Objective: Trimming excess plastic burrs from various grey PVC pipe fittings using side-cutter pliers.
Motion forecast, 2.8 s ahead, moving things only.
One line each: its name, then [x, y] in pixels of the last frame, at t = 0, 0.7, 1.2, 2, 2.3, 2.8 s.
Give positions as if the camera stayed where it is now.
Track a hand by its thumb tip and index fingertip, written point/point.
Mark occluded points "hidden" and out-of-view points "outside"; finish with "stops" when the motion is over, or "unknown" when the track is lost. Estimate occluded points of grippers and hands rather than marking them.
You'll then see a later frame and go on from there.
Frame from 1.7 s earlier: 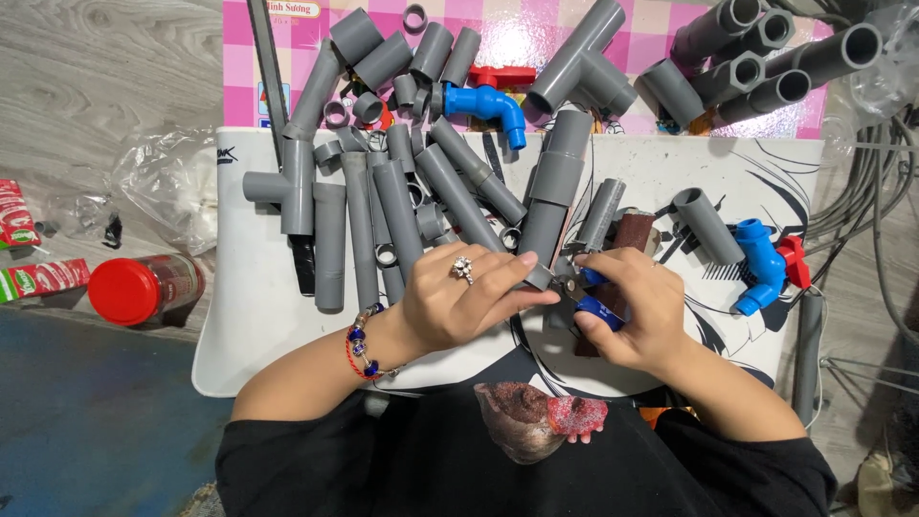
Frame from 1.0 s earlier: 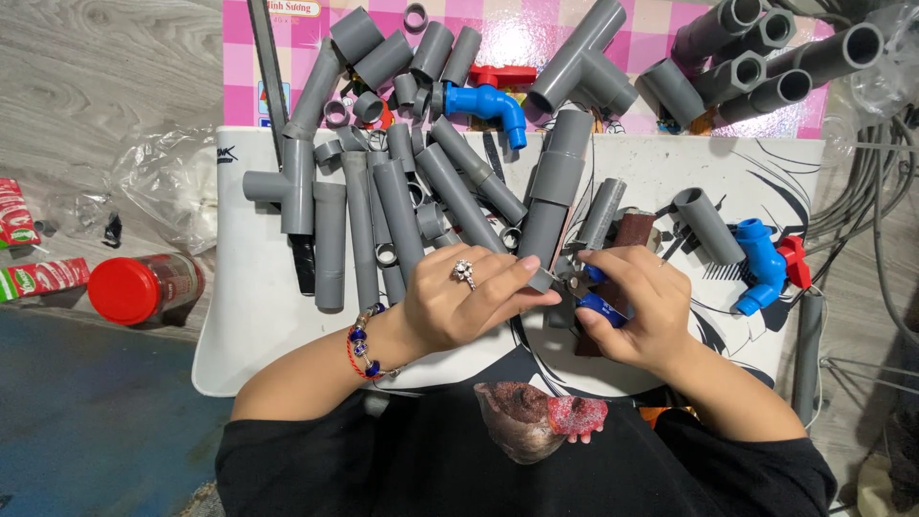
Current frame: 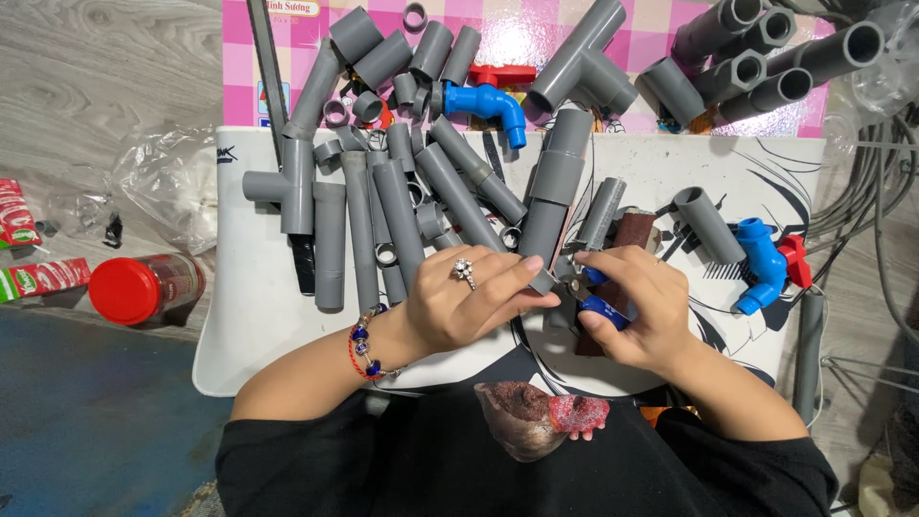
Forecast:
blue-handled side-cutter pliers: [592, 292] [594, 292] [592, 291] [594, 287] [592, 225] [763, 182]
small grey PVC pipe piece: [541, 281] [540, 280] [541, 281] [543, 276] [463, 166] hidden
left hand: [549, 295]/[541, 260] [548, 294]/[537, 259] [552, 297]/[540, 260] [549, 290]/[540, 258] [470, 192]/[486, 160] [476, 183]/[473, 157]
right hand: [575, 312]/[573, 257] [578, 316]/[576, 260] [580, 316]/[577, 256] [576, 310]/[575, 254] [581, 238]/[596, 186] [744, 193]/[764, 157]

